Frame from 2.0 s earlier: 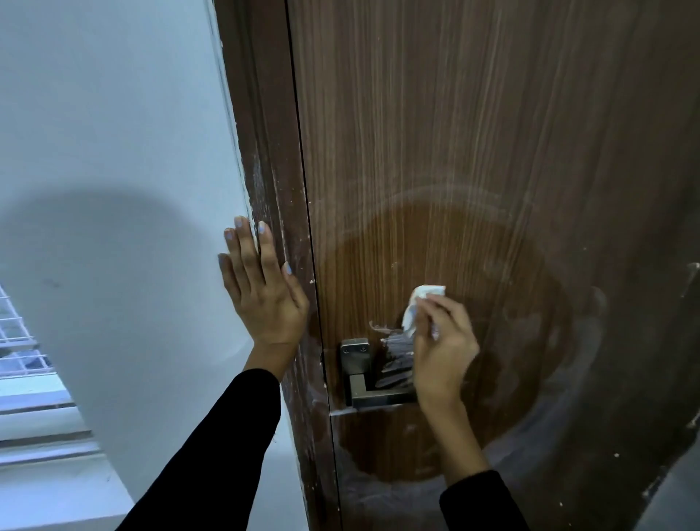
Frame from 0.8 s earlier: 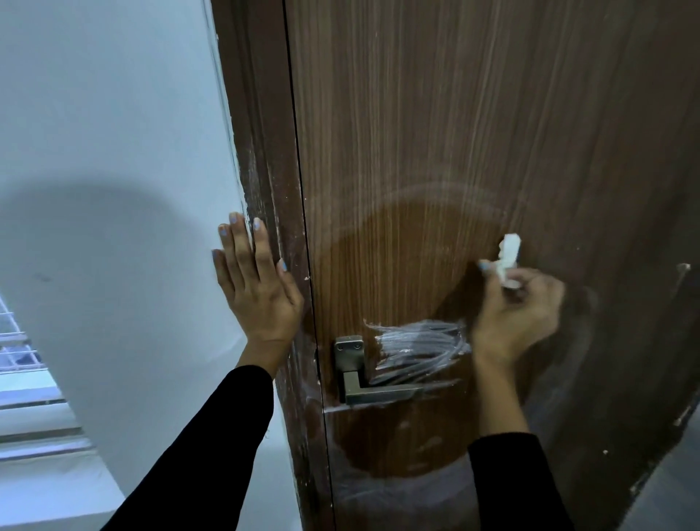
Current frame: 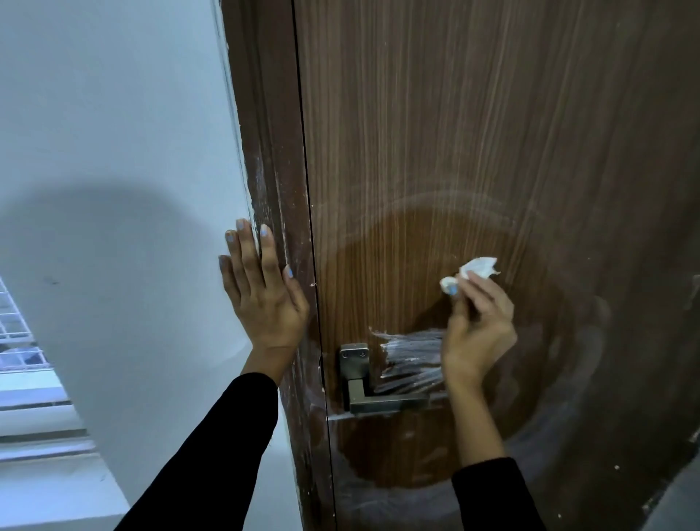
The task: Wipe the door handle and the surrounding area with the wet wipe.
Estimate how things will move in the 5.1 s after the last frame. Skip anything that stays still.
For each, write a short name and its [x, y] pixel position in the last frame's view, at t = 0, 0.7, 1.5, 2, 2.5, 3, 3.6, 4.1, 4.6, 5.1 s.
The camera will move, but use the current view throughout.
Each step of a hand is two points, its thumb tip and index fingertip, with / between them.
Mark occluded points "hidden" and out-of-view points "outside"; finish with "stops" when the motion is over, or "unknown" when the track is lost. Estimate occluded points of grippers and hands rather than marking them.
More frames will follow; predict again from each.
white wet wipe: [469, 274] [374, 324] [420, 335] [446, 326] [449, 346] [497, 337] [487, 349] [533, 306] [430, 314] [393, 355]
right hand: [455, 290]/[460, 275] [382, 342]/[377, 326] [425, 350]/[422, 335] [445, 340]/[450, 324] [455, 358]/[456, 343] [500, 352]/[503, 336] [488, 367]/[491, 346] [506, 323]/[532, 301] [432, 331]/[435, 315] [389, 374]/[386, 362]

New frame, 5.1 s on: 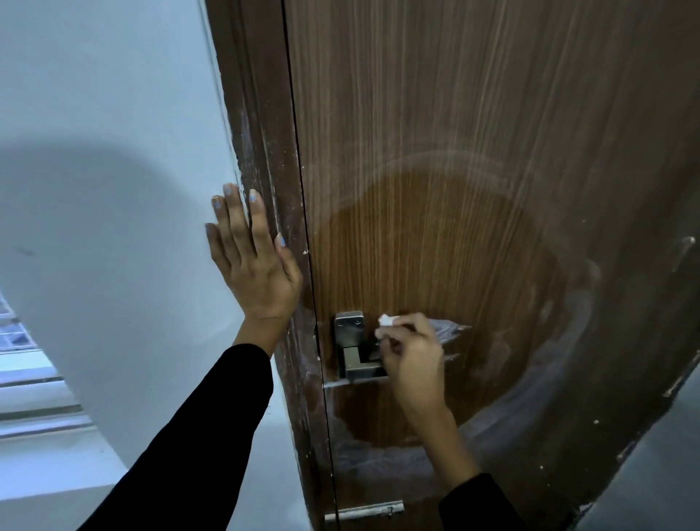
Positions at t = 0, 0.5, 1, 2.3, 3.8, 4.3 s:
white wet wipe: [387, 322] [431, 318] [416, 320] [480, 352] [513, 314] [431, 265]
right hand: [383, 341]/[380, 329] [425, 329]/[428, 315] [411, 332]/[416, 322] [476, 358]/[482, 351] [502, 331]/[517, 312] [432, 282]/[432, 264]

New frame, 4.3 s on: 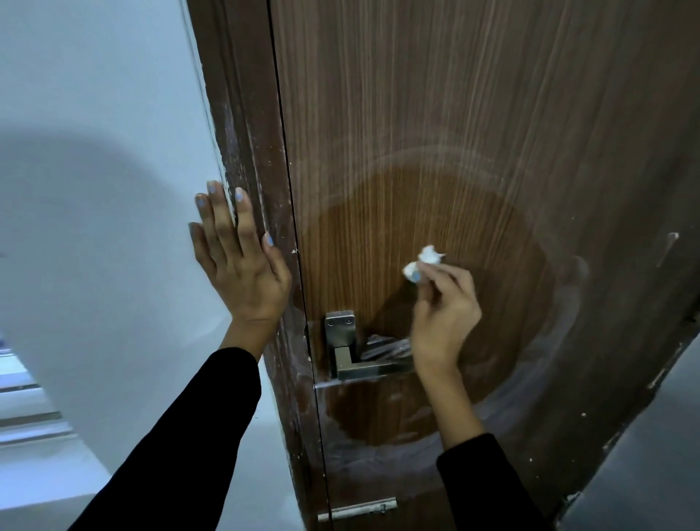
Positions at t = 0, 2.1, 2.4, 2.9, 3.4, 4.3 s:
white wet wipe: [422, 263] [295, 305] [316, 388] [340, 387] [314, 385] [304, 329]
left hand: [258, 230]/[231, 190] [257, 246]/[243, 201] stops
right hand: [424, 280]/[424, 262] [276, 344]/[285, 312] [308, 448]/[308, 398] [318, 429]/[341, 385] [298, 418]/[313, 376] [281, 365]/[303, 330]

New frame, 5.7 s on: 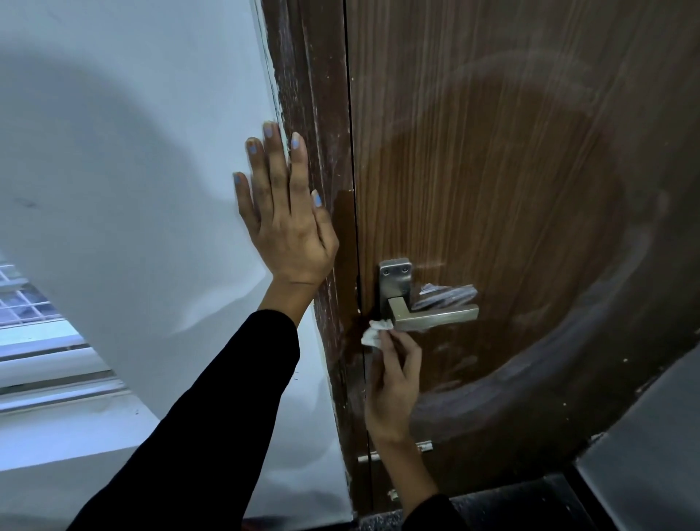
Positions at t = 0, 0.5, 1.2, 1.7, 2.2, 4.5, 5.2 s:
white wet wipe: [376, 333] [385, 331] [433, 341] [440, 328] hidden [469, 322] [429, 290]
right hand: [372, 356]/[383, 330] [383, 339]/[390, 330] [433, 350]/[446, 338] [432, 331]/[436, 318] [422, 336]/[425, 321] [455, 326]/[468, 318] [421, 307]/[436, 293]

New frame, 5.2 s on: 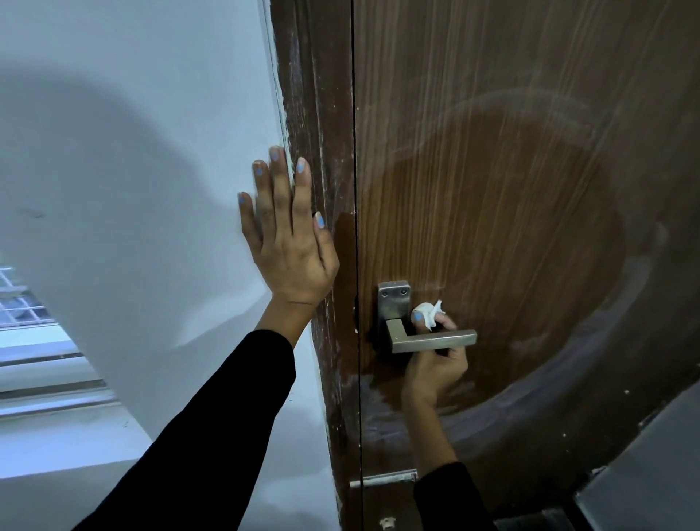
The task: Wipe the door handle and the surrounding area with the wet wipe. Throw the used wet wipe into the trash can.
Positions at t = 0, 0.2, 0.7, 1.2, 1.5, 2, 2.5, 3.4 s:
white wet wipe: [428, 313] [416, 357] [416, 356] [416, 290] [413, 296] [395, 286] [403, 285] outside
left hand: [312, 205]/[293, 155] [311, 207]/[293, 156] [314, 207]/[294, 155] [315, 208]/[294, 154] [315, 209]/[293, 155] [314, 210]/[296, 156] [316, 211]/[297, 157] outside
right hand: [418, 329]/[434, 316] [415, 366]/[425, 352] [417, 362]/[427, 353] [422, 307]/[424, 289] [411, 308]/[416, 295] [398, 295]/[401, 286] [400, 299]/[402, 286] outside

